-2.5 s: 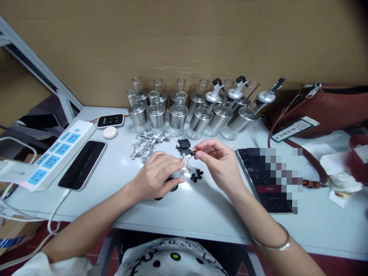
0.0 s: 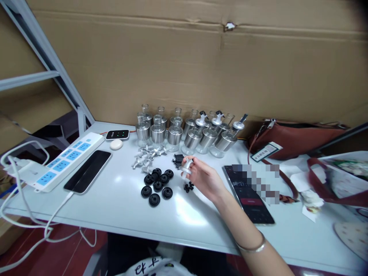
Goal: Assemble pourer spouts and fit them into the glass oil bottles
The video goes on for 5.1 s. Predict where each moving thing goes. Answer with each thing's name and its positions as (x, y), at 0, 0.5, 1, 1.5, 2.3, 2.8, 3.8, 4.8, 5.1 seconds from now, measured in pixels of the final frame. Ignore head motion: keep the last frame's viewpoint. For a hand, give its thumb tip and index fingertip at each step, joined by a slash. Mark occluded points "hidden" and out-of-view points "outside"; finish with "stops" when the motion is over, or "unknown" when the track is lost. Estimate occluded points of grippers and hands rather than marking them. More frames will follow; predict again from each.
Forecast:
silver pourer spout: (186, 169) (186, 167) (186, 165) (188, 165) (186, 165) (182, 172) (190, 164) (180, 165) (179, 165)
black ribbed stopper: (157, 172) (157, 172) (157, 172) (157, 172) (159, 168) (170, 170) stops
right hand: (192, 158)/(186, 160) (192, 158)/(184, 161) (192, 158)/(186, 159) (195, 157)/(188, 158) (192, 157)/(187, 160) (188, 162)/(182, 166) (196, 155)/(192, 159) (188, 160)/(185, 160) (188, 160)/(185, 162)

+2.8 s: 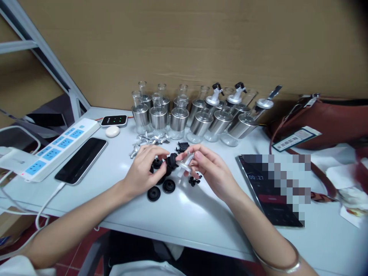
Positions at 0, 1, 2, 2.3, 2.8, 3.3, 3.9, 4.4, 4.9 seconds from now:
silver pourer spout: (185, 163) (196, 154) (184, 154) (182, 155) (181, 156) (179, 157) (176, 159) (172, 158) (172, 158)
left hand: (165, 159)/(170, 156) (164, 162)/(164, 166) (164, 162)/(163, 166) (162, 161)/(160, 165) (161, 160)/(159, 165) (159, 161)/(162, 160) (167, 174)/(173, 159) (167, 170)/(173, 154) (171, 174)/(168, 158)
right hand: (193, 151)/(186, 156) (206, 141)/(199, 147) (194, 148)/(190, 149) (193, 149)/(190, 150) (189, 152)/(187, 151) (188, 155)/(186, 152) (184, 158)/(184, 150) (171, 176)/(170, 153) (175, 176)/(175, 158)

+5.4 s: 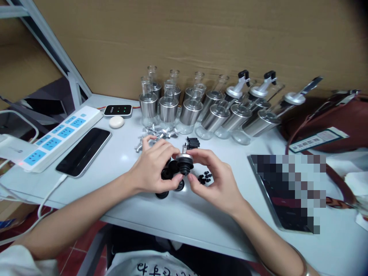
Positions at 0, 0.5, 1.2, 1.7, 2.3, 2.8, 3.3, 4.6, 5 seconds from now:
silver pourer spout: (185, 156) (181, 159) (181, 163) (181, 162) (179, 163) (181, 165) (181, 167) (181, 159) (183, 157)
black ribbed stopper: (185, 166) (181, 169) (181, 172) (181, 171) (180, 173) (181, 175) (181, 176) (175, 167) (176, 169)
left hand: (180, 172)/(179, 159) (176, 176)/(174, 165) (178, 179)/(178, 168) (177, 177)/(177, 167) (175, 180)/(174, 171) (175, 179)/(173, 173) (176, 179)/(174, 175) (179, 168)/(183, 160) (180, 170)/(185, 164)
right hand: (189, 175)/(187, 156) (189, 177)/(182, 157) (189, 178)/(183, 164) (190, 177)/(182, 162) (187, 178)/(179, 164) (187, 178)/(182, 168) (188, 179)/(183, 174) (208, 152)/(204, 154) (203, 157)/(200, 162)

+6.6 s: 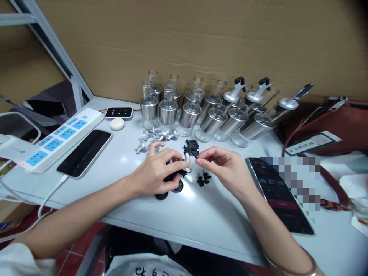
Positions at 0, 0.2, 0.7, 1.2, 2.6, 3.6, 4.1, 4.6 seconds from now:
silver pourer spout: (187, 163) (188, 162) (188, 161) (185, 158) (184, 158) (193, 168) (186, 162) (212, 134)
black ribbed stopper: (180, 173) (180, 173) (181, 172) (179, 171) (180, 174) (182, 175) (197, 155) (209, 140)
black spout lever: (193, 154) (192, 154) (192, 153) (187, 150) (188, 152) (202, 163) hidden hidden
left hand: (178, 171)/(189, 167) (179, 171)/(188, 167) (178, 171)/(188, 166) (178, 170)/(184, 162) (179, 174)/(186, 165) (183, 176)/(188, 167) (177, 163)/(189, 161) (179, 162)/(190, 153)
right hand: (195, 160)/(199, 161) (195, 160)/(198, 162) (196, 160)/(198, 161) (185, 168)/(184, 149) (186, 171)/(184, 152) (186, 170)/(201, 160) (185, 171)/(180, 155) (209, 145)/(205, 135)

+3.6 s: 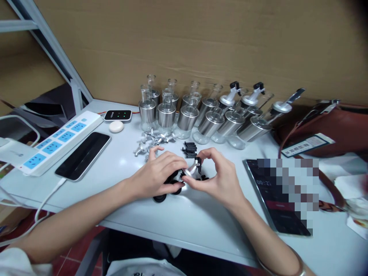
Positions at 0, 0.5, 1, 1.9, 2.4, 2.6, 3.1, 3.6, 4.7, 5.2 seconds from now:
silver pourer spout: (190, 170) (185, 164) (210, 136) (247, 127) (245, 132) (240, 136) (228, 135) (212, 144) (211, 146) (208, 149)
black ribbed stopper: (180, 177) (195, 157) (207, 142) (237, 134) (237, 140) (233, 145) (218, 144) (205, 152) (204, 156) (203, 157)
black spout lever: (199, 165) hidden hidden (259, 118) (254, 119) (247, 120) (240, 120) (222, 128) (219, 132) (213, 133)
glass oil bottle with steel sleeve: (187, 119) (187, 119) (187, 119) (197, 114) (197, 192) (197, 196) (196, 201) stops
left hand: (181, 178)/(186, 169) (175, 165)/(187, 163) (177, 164)/(187, 155) (200, 102)/(204, 92) (210, 148)/(192, 133) (211, 158)/(194, 142) (211, 164)/(200, 142) (204, 161)/(201, 133) (205, 163)/(205, 144) (204, 160)/(201, 148)
right hand: (184, 172)/(199, 162) (183, 173)/(178, 157) (206, 148)/(202, 137) (231, 140)/(240, 127) (229, 147)/(246, 126) (223, 153)/(244, 130) (215, 164)/(233, 130) (206, 166)/(208, 140) (207, 162)/(206, 145) (206, 162)/(209, 147)

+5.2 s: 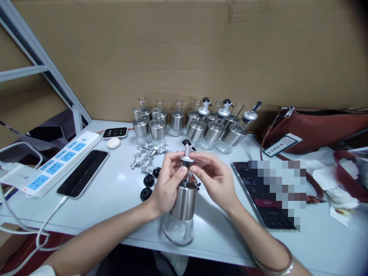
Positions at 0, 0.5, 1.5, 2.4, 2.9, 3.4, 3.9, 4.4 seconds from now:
silver pourer spout: (187, 156) (173, 106) (184, 110) stops
black ribbed stopper: (186, 164) (174, 117) hidden hidden hidden hidden hidden hidden
black spout lever: (188, 144) (169, 91) (185, 102) stops
glass oil bottle with steel sleeve: (183, 202) (180, 151) (179, 133) (176, 132) stops
silver pourer spout: hidden hidden hidden (162, 153) (162, 153) (164, 160) (175, 168) (179, 173)
left hand: (187, 166)/(185, 156) (179, 121)/(169, 111) (184, 119)/(182, 111) (151, 155)/(163, 150) (163, 157)/(169, 151) (161, 157)/(166, 158) (171, 172)/(175, 175) (175, 178)/(177, 182)
right hand: (190, 167)/(190, 155) (215, 146)/(220, 135) (212, 147)/(218, 140) (206, 150)/(211, 145) (205, 152)/(208, 146) (206, 151)/(209, 146) (197, 156)/(194, 156) (186, 169)/(181, 166)

